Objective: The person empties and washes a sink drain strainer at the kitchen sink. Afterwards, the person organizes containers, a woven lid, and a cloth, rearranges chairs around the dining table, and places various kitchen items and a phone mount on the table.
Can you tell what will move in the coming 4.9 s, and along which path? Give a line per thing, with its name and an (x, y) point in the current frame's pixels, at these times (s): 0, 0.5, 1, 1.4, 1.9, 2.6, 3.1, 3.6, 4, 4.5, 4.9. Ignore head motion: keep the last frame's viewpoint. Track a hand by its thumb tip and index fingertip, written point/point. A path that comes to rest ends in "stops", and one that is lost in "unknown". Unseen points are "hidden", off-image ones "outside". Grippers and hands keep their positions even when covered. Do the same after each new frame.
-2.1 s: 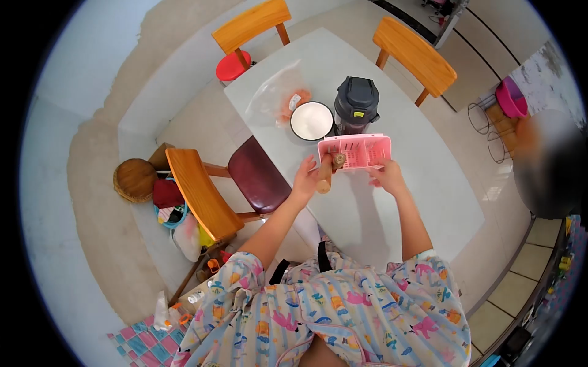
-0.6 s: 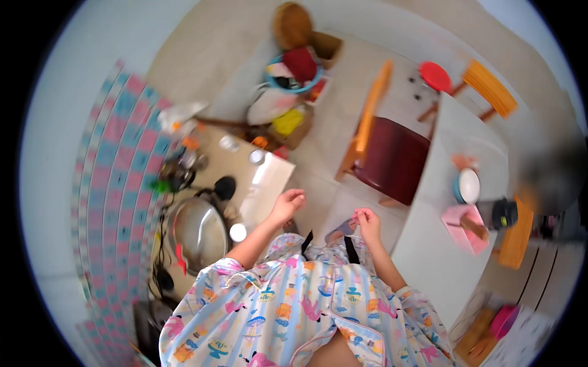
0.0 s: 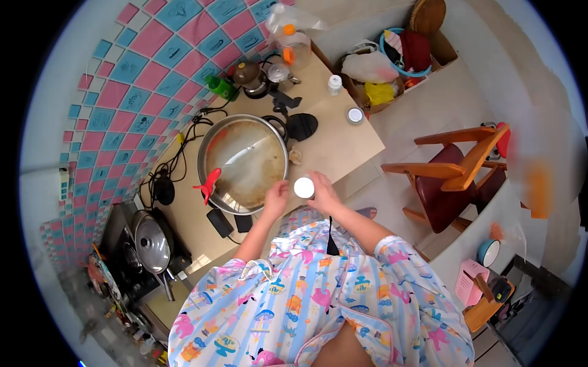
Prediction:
white cylindrical container: (304, 188) (341, 172) (364, 186) (362, 185) (362, 187) (374, 191) (443, 247) (453, 314) (449, 307) stops
small garlic bunch: (295, 156) hidden hidden hidden hidden hidden hidden (451, 254) (452, 272) (451, 289) (451, 289)
left hand: (286, 192)/(285, 183) (309, 158)/(310, 149) (307, 151)/(302, 145) (318, 171)/(318, 162) (311, 172)/(304, 158) (310, 164)/(310, 159) (363, 175)/(363, 174) (452, 262)/(454, 260) (450, 294)/(453, 293) (452, 287)/(455, 282) (400, 177)/(400, 172)
right hand: (310, 197)/(312, 174) (337, 181)/(353, 161) (359, 194)/(380, 179) (358, 193)/(377, 179) (358, 196)/(377, 180) (371, 198)/(391, 185) (442, 252)/(459, 257) (457, 313)/(460, 324) (446, 318)/(444, 328) (444, 295)/(448, 297) (433, 232)/(434, 229)

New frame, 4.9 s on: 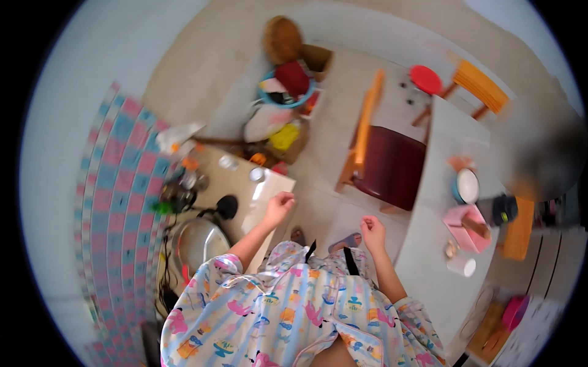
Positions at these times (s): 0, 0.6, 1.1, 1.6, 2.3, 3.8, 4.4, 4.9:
black phone mount: (221, 208) (218, 205) (282, 190) (306, 194) (336, 203) (451, 303) stops
small white bottle: (228, 162) (228, 162) (228, 162) (228, 162) (223, 166) (457, 275) (445, 262) (445, 262)
small jar with silver lid: (257, 174) (257, 174) (257, 174) (259, 173) (235, 171) (436, 291) (424, 279) (424, 279)
left hand: (293, 201)/(293, 197) (200, 204)/(201, 207) (240, 191)/(242, 185) (260, 183)/(253, 164) (240, 177)/(230, 165) (427, 300)/(452, 292) (414, 297)/(434, 273) (405, 298)/(422, 288)
right hand: (363, 221)/(363, 218) (257, 223)/(256, 220) (261, 198)/(264, 197) (280, 193)/(281, 194) (312, 200)/(310, 199) (451, 310)/(457, 310) (411, 348)/(421, 348) (416, 346)/(422, 344)

